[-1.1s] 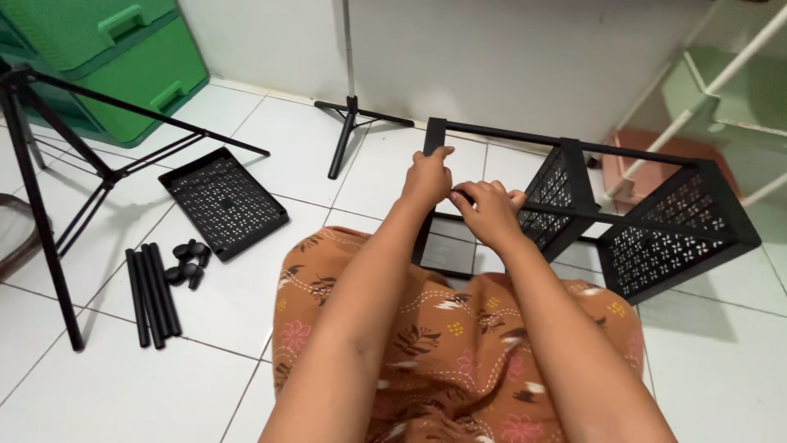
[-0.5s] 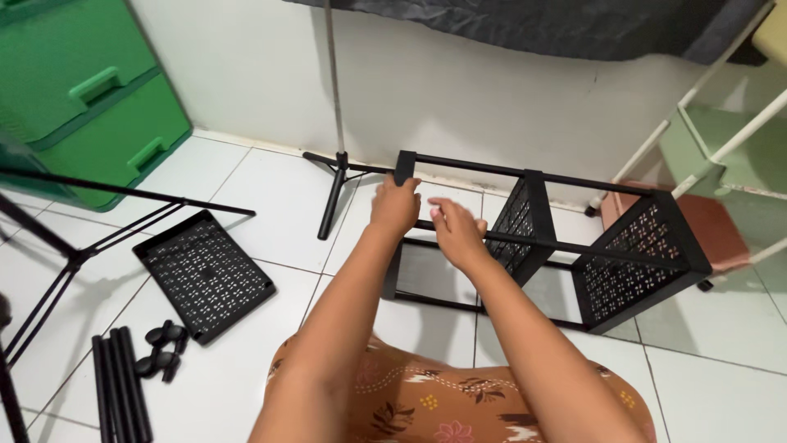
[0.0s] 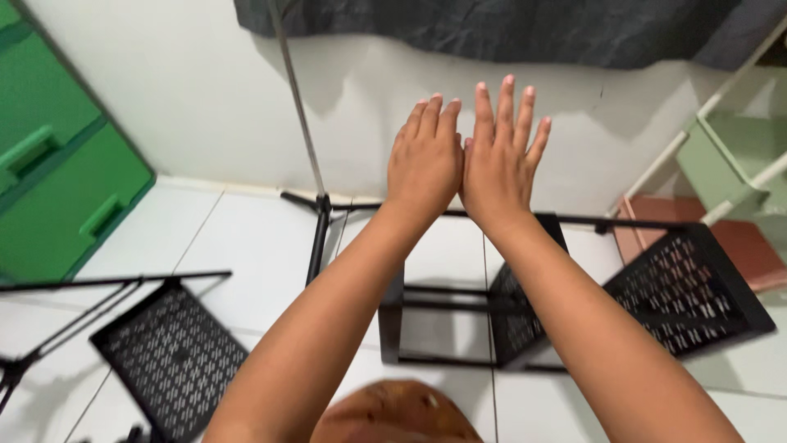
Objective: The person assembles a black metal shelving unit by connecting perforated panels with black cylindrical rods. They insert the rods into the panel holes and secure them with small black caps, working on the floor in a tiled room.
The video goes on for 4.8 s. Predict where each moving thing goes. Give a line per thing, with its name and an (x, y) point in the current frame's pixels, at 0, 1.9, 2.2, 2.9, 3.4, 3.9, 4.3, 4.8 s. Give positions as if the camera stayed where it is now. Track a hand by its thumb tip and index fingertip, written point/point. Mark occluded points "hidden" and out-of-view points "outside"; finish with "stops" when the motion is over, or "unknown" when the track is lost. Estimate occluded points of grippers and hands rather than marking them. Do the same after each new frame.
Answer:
black shelving unit: (529, 295) (529, 295) (529, 295) (534, 282) (526, 272) (515, 281) (502, 296) (475, 305)
black cylindrical rod: (461, 305) (461, 305) (461, 305) (456, 289) (471, 283) (464, 301) (423, 341) (423, 341)
left hand: (457, 140)/(452, 103) outside (427, 213)/(430, 196) (446, 274)/(437, 273) (390, 237)/(395, 219) (372, 255)/(381, 233) (341, 274)/(352, 245) (367, 287)/(368, 277)
right hand: (468, 141)/(484, 86) (451, 90)/(469, 26) (448, 221)/(453, 179) (451, 290)/(458, 276) (390, 289)/(406, 280) (371, 309)/(403, 300) (377, 343)/(385, 304) (508, 287)/(504, 259)

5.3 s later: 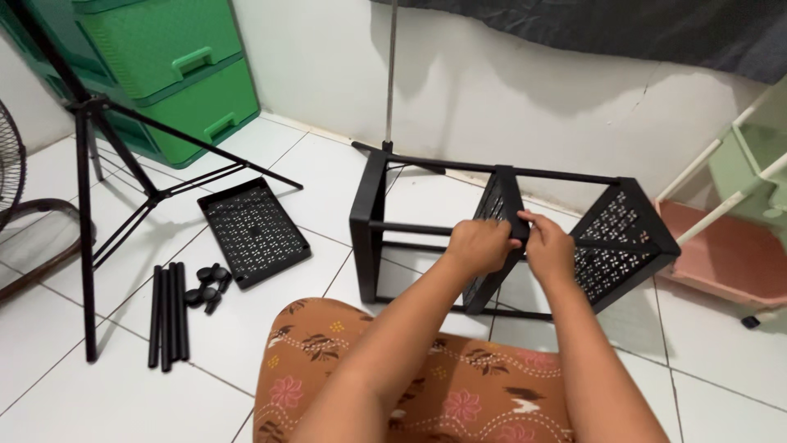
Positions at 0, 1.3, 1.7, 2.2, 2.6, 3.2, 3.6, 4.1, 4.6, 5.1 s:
black shelving unit: (497, 240) (489, 245) (488, 248) (485, 253) (398, 238) stops
black cylindrical rod: (440, 230) (428, 234) (437, 237) (443, 217) (392, 187) (161, 279) (153, 299) (171, 303) (181, 314) (181, 314)
left hand: (517, 243)/(500, 237) (395, 241)/(381, 226) (396, 243)/(377, 231) (395, 229)/(384, 220) (348, 230)/(341, 214) (172, 324)/(156, 312) (171, 334)/(149, 325) (206, 322)/(179, 316) (225, 256)/(217, 247) (237, 288)/(230, 302)
right hand: (535, 226)/(522, 212) (468, 251)/(475, 237) (480, 254)/(483, 238) (494, 237)/(509, 209) (397, 215)/(414, 169) (206, 314)/(191, 273) (233, 308)/(225, 276) (235, 312)/(231, 280) (230, 255)/(224, 228) (243, 294)/(236, 266)

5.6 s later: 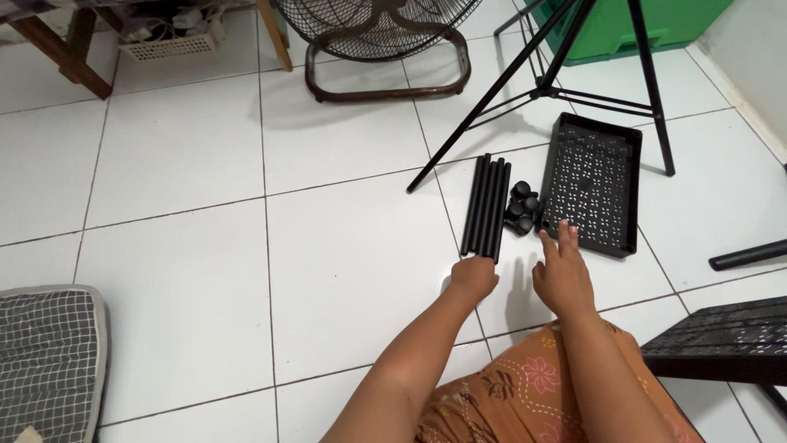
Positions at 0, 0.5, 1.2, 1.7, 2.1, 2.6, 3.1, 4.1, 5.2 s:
black shelving unit: (738, 351) (738, 351) outside outside outside outside outside outside outside
left hand: (494, 276)/(487, 274) (607, 248)/(603, 251) outside outside outside outside outside outside outside
right hand: (540, 264)/(544, 231) (614, 268)/(622, 221) outside outside outside outside outside outside outside

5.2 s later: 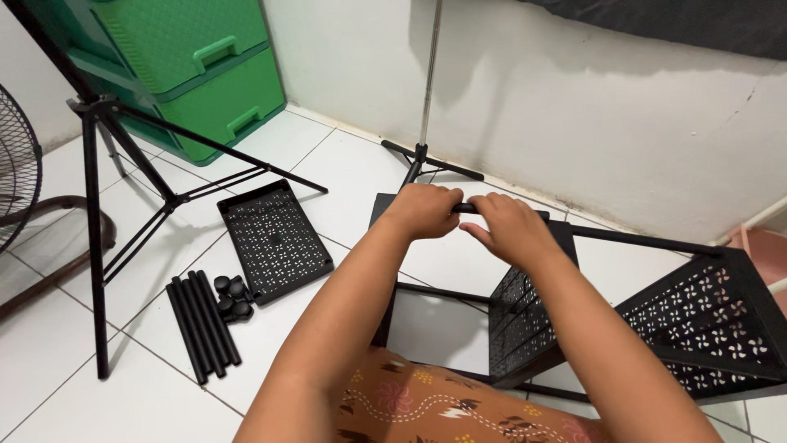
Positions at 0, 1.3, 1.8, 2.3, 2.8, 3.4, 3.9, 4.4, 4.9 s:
black cylindrical rod: (471, 208) (480, 217) stops
left hand: (459, 215)/(449, 206) (411, 182)/(404, 197) (406, 182)/(401, 196) (408, 180)/(403, 196) (406, 181)/(401, 196) (407, 178)/(402, 199) (410, 175)/(405, 197) (412, 162)/(411, 189) (410, 163)/(410, 189)
right hand: (468, 225)/(477, 207) (463, 215)/(478, 219) (450, 222)/(474, 212) (446, 212)/(469, 223) (447, 213)/(458, 209) (440, 211)/(462, 218) (440, 207)/(460, 220) (416, 223)/(424, 209) (409, 213)/(419, 209)

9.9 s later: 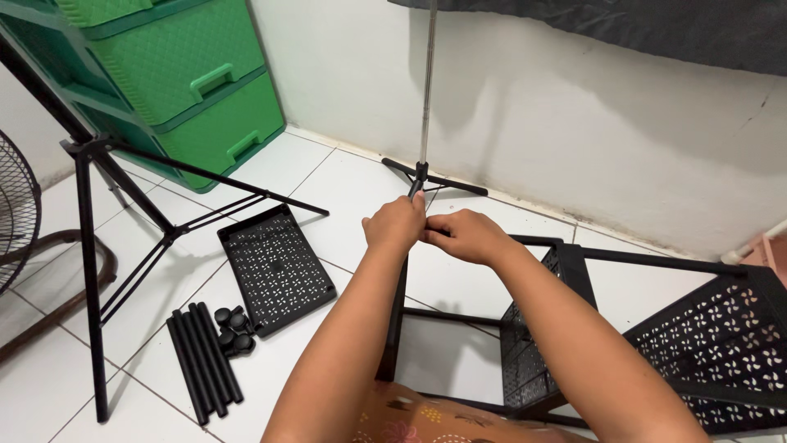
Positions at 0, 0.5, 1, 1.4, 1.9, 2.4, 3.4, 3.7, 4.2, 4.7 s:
black shelving unit: (536, 338) (536, 340) (536, 342) (536, 341) (535, 343) (535, 343) (535, 343) (535, 343) (535, 343) (522, 361)
black cylindrical rod: (494, 237) (491, 239) (502, 212) (495, 210) (478, 207) (449, 225) (433, 183) (420, 175) (393, 158) (343, 202)
left hand: (417, 194)/(413, 220) (418, 195)/(412, 220) (423, 195)/(413, 217) (433, 197)/(427, 204) (444, 203)/(440, 200) (456, 202)/(449, 193) (445, 197)/(430, 192) (437, 181)/(427, 184) (407, 166)/(408, 174) (346, 194)/(360, 199)
right hand: (420, 238)/(421, 236) (420, 240)/(424, 238) (440, 223)/(440, 212) (443, 219)/(439, 190) (450, 214)/(449, 182) (451, 220)/(448, 203) (436, 215)/(444, 185) (434, 241)/(427, 222) (415, 222)/(420, 215) (374, 265)/(383, 233)

